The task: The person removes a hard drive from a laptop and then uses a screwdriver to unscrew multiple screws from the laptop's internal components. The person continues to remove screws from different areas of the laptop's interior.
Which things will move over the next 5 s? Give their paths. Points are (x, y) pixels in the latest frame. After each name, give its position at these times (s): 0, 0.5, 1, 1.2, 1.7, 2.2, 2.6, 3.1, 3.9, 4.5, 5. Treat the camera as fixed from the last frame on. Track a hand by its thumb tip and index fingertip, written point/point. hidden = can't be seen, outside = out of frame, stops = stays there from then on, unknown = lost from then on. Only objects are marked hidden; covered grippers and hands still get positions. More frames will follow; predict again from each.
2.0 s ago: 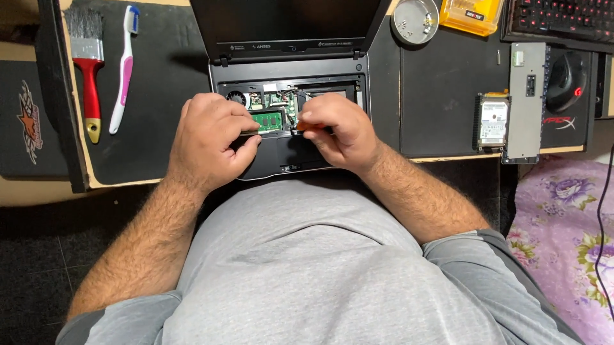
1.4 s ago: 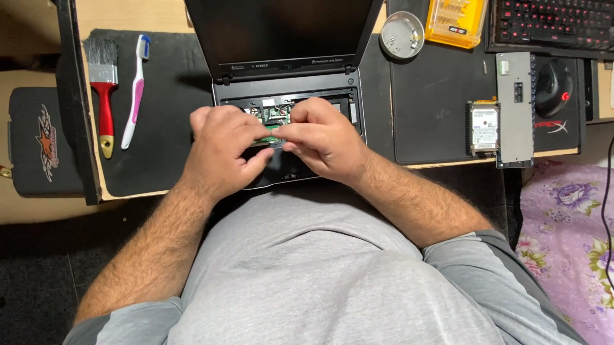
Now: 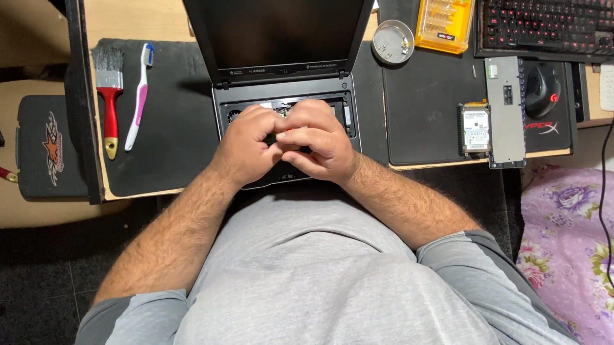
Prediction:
orange-handled screwdriver: hidden hidden hidden hidden hidden hidden hidden (296, 135) (312, 120) (317, 114) hidden
left hand: (290, 136)/(288, 134) (290, 143)/(289, 139) (294, 143)/(285, 135) (290, 144)/(291, 137) (291, 138)/(284, 137) (295, 139)/(282, 137) (295, 143)/(286, 133) (255, 120)/(257, 119) (291, 138)/(289, 125) (290, 129)/(292, 130) (292, 145)/(293, 149)
right hand: (282, 153)/(277, 138) (290, 146)/(275, 138) (279, 147)/(278, 143) (291, 138)/(278, 136) (285, 143)/(279, 135) (280, 149)/(276, 139) (288, 147)/(278, 137) (295, 134)/(284, 126) (316, 123)/(318, 106) (328, 122)/(327, 116) (291, 145)/(288, 141)

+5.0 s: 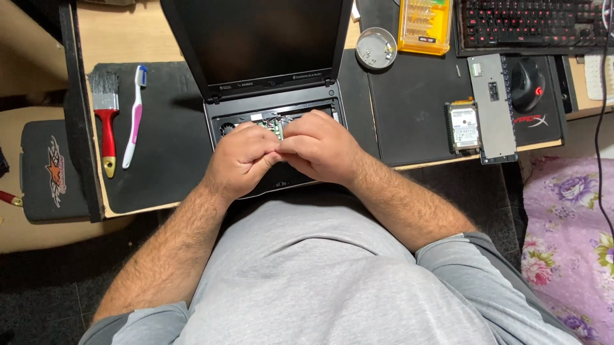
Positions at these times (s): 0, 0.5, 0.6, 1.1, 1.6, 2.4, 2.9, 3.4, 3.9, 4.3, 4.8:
orange-handled screwdriver: hidden hidden hidden hidden (358, 70) (267, 104) hidden hidden hidden hidden hidden
left hand: (283, 152)/(285, 156) (293, 160)/(289, 154) (288, 157)/(286, 153) (277, 149)/(275, 156) (220, 116)/(220, 127) (252, 93)/(253, 94) (250, 104)/(252, 99) (271, 122)/(256, 114) (264, 125)/(250, 122) (269, 112)/(249, 114) (262, 117)/(245, 112)
right hand: (283, 152)/(279, 149) (313, 135)/(305, 132) (352, 88)/(342, 89) (371, 57)/(371, 57) (354, 72)/(352, 42) (268, 107)/(262, 99) (265, 114)/(255, 102) (249, 120)/(255, 109) (249, 120)/(245, 111) (257, 114)/(247, 107) (264, 104)/(249, 105)

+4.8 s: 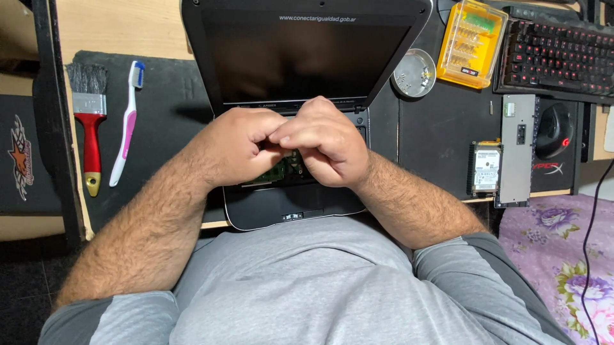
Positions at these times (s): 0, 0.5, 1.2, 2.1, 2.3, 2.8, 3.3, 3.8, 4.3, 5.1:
orange-handled screwdriver: hidden hidden hidden hidden hidden hidden (289, 149) (294, 143) (298, 136) hidden
left hand: (286, 149)/(269, 145) (293, 150)/(280, 147) (297, 151)/(275, 145) (289, 153)/(277, 145) (291, 151)/(278, 143) (290, 151)/(276, 145) (290, 152)/(274, 145) (287, 152)/(268, 145) (277, 152)/(269, 144) (294, 149)/(294, 154)
right hand: (296, 145)/(278, 144) (291, 149)/(279, 143) (288, 144)/(274, 143) (285, 160)/(278, 150) (288, 149)/(276, 142) (283, 156)/(277, 149) (283, 152)/(276, 142) (279, 156)/(274, 152) (304, 136)/(301, 129) (303, 151)/(298, 151)

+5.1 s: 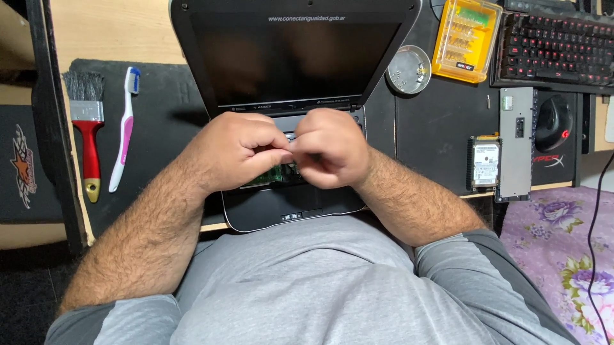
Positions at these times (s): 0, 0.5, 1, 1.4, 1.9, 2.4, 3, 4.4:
orange-handled screwdriver: hidden hidden (448, 69) (429, 71) (351, 151) (219, 143) stops
left hand: (290, 149)/(290, 154) (292, 152)/(284, 159) (297, 172)/(291, 159) (289, 174)/(272, 172) (198, 123)/(199, 129) (205, 141)/(216, 137) (205, 141)/(217, 136) (218, 138)/(224, 136)
right hand: (298, 151)/(293, 151) (288, 151)/(284, 151) (426, 62)/(424, 68) (414, 72)/(413, 72) (359, 147)/(355, 132) (219, 141)/(210, 134) (216, 137)/(211, 135) (217, 140)/(205, 131)

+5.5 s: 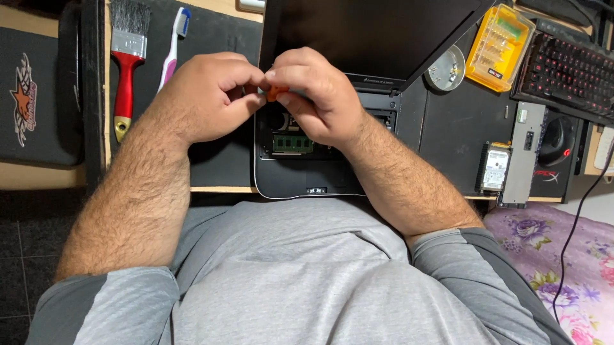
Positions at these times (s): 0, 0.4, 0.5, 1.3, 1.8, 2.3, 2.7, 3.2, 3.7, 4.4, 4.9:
orange-handled screwdriver: (275, 93) hidden hidden hidden hidden hidden hidden hidden hidden hidden (280, 104)
left hand: (257, 100)/(266, 94) (270, 104)/(268, 104) (269, 102)/(268, 104) (273, 101)/(268, 108) (276, 98)/(266, 101) (272, 101)/(262, 100) (277, 98)/(273, 102) (275, 103)/(268, 101) (274, 108)/(268, 102) stops
right hand: (278, 91)/(268, 79) (274, 109)/(260, 85) (273, 106)/(264, 86) (295, 92)/(256, 95) (271, 111)/(251, 95) (269, 108)/(254, 96) (283, 97)/(254, 92) (268, 108)/(261, 99) (269, 118)/(258, 96) (266, 116)/(259, 94) (269, 111)/(255, 91)

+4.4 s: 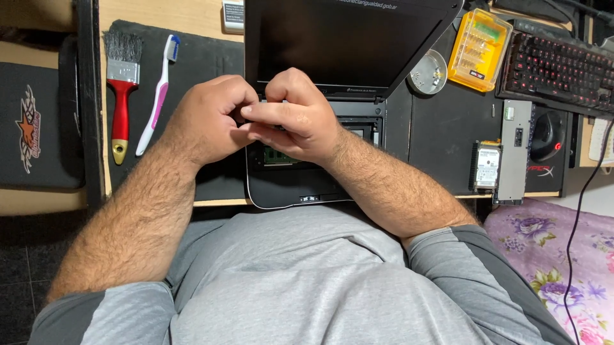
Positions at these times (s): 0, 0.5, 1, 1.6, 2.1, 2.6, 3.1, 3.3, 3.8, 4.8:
orange-handled screwdriver: hidden (265, 118) (261, 115) (278, 99) (280, 99) (278, 119) (280, 127) (280, 128) (441, 84) (408, 127)
left hand: (266, 123)/(254, 115) (265, 121)/(257, 116) (261, 117)/(258, 115) (237, 121)/(249, 112) (256, 119)/(258, 118) (264, 122)/(266, 125) (263, 124)/(257, 129) (265, 124)/(259, 128) (267, 127)/(261, 128) (253, 124)/(260, 123)
right hand: (252, 129)/(244, 109) (255, 124)/(239, 107) (260, 116)/(239, 102) (285, 100)/(267, 78) (287, 98)/(274, 78) (266, 122)/(257, 121) (259, 121)/(261, 123) (263, 124)/(265, 125) (425, 76)/(425, 81) (412, 131)/(409, 122)

